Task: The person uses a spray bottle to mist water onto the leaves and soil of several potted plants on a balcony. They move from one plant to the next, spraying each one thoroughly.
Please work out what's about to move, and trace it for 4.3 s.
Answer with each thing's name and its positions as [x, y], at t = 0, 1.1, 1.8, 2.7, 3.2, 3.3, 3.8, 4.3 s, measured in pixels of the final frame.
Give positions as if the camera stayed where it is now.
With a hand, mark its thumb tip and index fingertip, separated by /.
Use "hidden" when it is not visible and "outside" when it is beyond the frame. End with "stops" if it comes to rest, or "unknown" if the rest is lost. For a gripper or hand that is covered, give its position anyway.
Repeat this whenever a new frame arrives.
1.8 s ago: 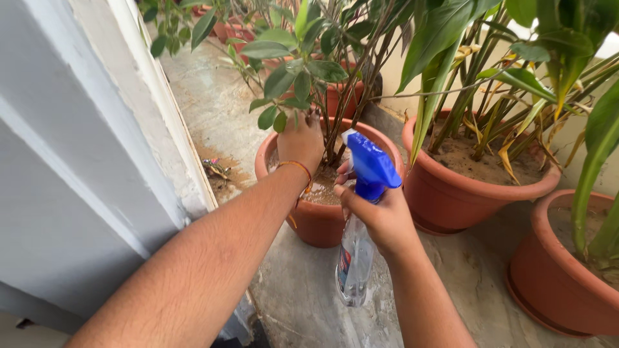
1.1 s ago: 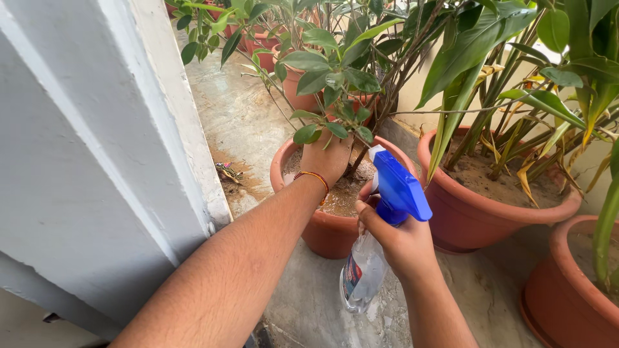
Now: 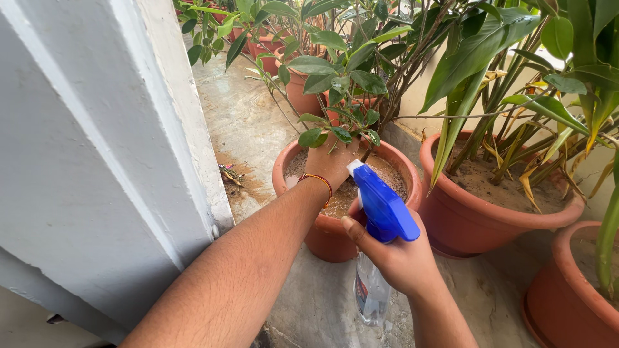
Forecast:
clear spray bottle with blue trigger head: [377, 244] [386, 247] [401, 232] [416, 232] [416, 228] [406, 231] [389, 239] [395, 234]
left hand: [354, 153]/[355, 139] [334, 135]/[323, 127] [329, 150]/[322, 142] [344, 95]/[341, 96] [345, 97]/[347, 107] [347, 99]/[350, 103] [347, 95]/[353, 106] [334, 95]/[344, 104]
right hand: [346, 224]/[352, 213] [360, 209]/[367, 211] [375, 201]/[386, 196] [392, 197]/[402, 200] [393, 195]/[403, 196] [381, 203]/[393, 200] [357, 212]/[370, 212] [363, 208]/[377, 201]

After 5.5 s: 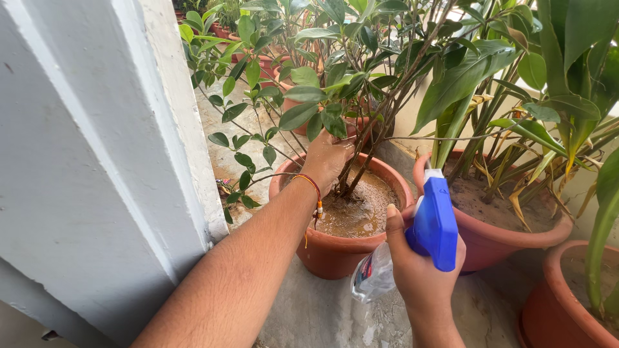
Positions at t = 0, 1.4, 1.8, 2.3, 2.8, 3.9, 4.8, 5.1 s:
clear spray bottle with blue trigger head: [411, 244] [517, 226] [582, 145] outside outside outside outside outside
left hand: [351, 151]/[363, 122] [412, 174]/[404, 151] [555, 217]/[543, 164] [565, 47]/[540, 41] [590, 9]/[503, 33] [542, 34]/[482, 40] [549, 29]/[496, 37] [548, 32]/[489, 38]
right hand: [391, 210]/[402, 214] [508, 175]/[527, 172] [598, 67]/[607, 64] outside outside outside outside outside

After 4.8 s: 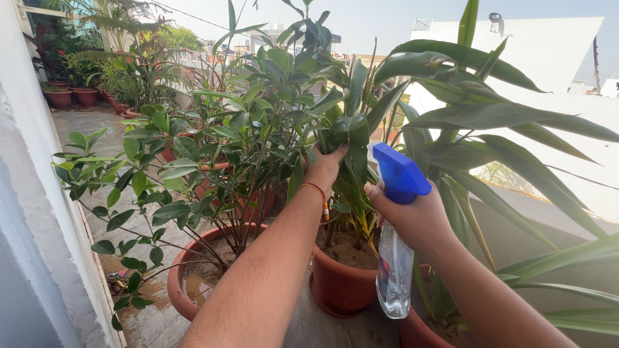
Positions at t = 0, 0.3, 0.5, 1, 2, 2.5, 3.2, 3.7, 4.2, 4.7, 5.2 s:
clear spray bottle with blue trigger head: [398, 226] [398, 229] [406, 237] [443, 256] [486, 257] [497, 260] [514, 304] [513, 341] [462, 322] [382, 268] [324, 227]
left hand: [346, 144]/[326, 142] [347, 145]/[323, 143] [347, 147]/[329, 142] [356, 148]/[312, 130] [395, 196]/[394, 157] [397, 198]/[394, 158] [447, 255]/[475, 220] [450, 276]/[461, 257] [430, 259]/[440, 229] [362, 248]/[367, 233] [336, 271]/[306, 210]
right hand: [367, 190]/[374, 191] [368, 192]/[377, 197] [379, 196]/[385, 201] [432, 210]/[438, 214] [477, 206]/[482, 215] [488, 212]/[495, 212] [501, 253]/[505, 262] [489, 299]/[496, 306] [440, 283]/[444, 290] [373, 220]/[375, 212] [305, 207]/[320, 174]

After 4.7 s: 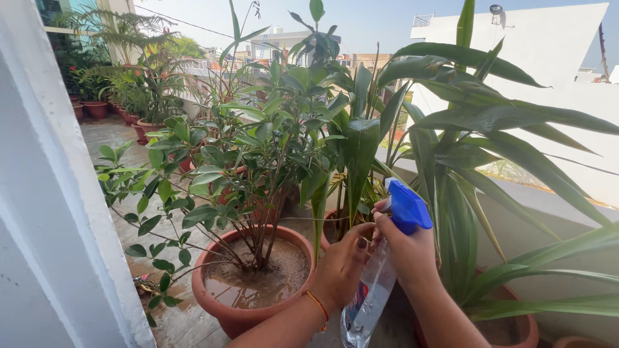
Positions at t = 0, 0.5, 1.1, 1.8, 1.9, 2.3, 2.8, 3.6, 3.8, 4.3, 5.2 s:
clear spray bottle with blue trigger head: [387, 258] [327, 224] [285, 277] [259, 284] [259, 289] [253, 284] [270, 300] [276, 314] [277, 319] [278, 323] [259, 310]
left hand: [368, 241]/[371, 227] [344, 263]/[313, 207] [235, 197]/[220, 170] [197, 182]/[161, 164] [194, 179]/[154, 167] [198, 176]/[187, 170] [181, 197]/[174, 193] [176, 213]/[165, 206] [162, 221]/[158, 210] [157, 225]/[152, 210] [157, 223]/[151, 206]
right hand: [377, 214]/[378, 207] [312, 205]/[325, 173] [286, 235]/[294, 205] [244, 256]/[255, 237] [240, 260]/[253, 247] [235, 263]/[243, 239] [246, 296]/[260, 252] [248, 314]/[256, 289] [248, 317]/[256, 295] [250, 320]/[257, 300] [233, 300]/[239, 285]

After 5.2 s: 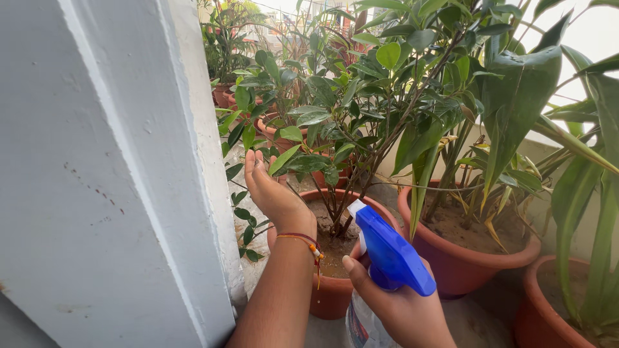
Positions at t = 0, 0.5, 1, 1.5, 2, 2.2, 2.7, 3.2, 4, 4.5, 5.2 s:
clear spray bottle with blue trigger head: [382, 282] [393, 283] [427, 274] [448, 271] [448, 293] [436, 307] stops
terracotta pot with oval-leaved shrub: [334, 249] [334, 249] [334, 249] [334, 249] [334, 249] [334, 249] [334, 249] [337, 250] [345, 244] [345, 241] [345, 248]
left hand: [258, 169]/[249, 151] [262, 169]/[257, 151] [279, 188]/[298, 169] [359, 203]/[354, 197] [352, 259]/[345, 235] [344, 264]/[334, 238] [326, 269]/[293, 250] [322, 273]/[282, 279] [302, 239]/[266, 248] [360, 248]/[321, 269] [323, 242]/[278, 240]
right hand: [348, 265]/[354, 249] [360, 266]/[366, 250] [397, 251]/[404, 245] [421, 242]/[428, 235] [428, 255]/[436, 245] [422, 269]/[432, 263] [415, 271]/[468, 260] [384, 266]/[403, 256] [377, 274]/[375, 275] [388, 263]/[387, 265] [386, 269]/[391, 268]

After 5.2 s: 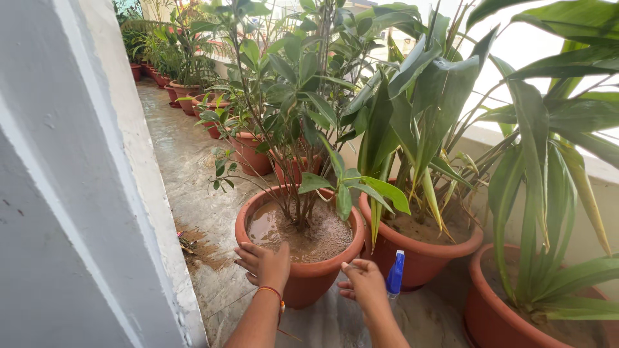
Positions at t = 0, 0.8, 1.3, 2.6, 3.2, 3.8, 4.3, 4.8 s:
clear spray bottle with blue trigger head: [393, 292] [376, 300] [385, 278] [415, 291] [418, 292] stops
left hand: [285, 242]/[240, 243] [299, 259]/[266, 239] [338, 212]/[317, 177] [360, 201]/[367, 189] [347, 200]/[359, 186] [346, 204]/[359, 186] [345, 202]/[354, 186] [338, 202]/[346, 181]
right hand: [345, 264]/[351, 263] [360, 288]/[387, 272] [378, 262]/[383, 237] [393, 262]/[405, 230] [393, 267]/[403, 240] [396, 262]/[404, 250] [403, 262]/[410, 249] [396, 266]/[403, 257]

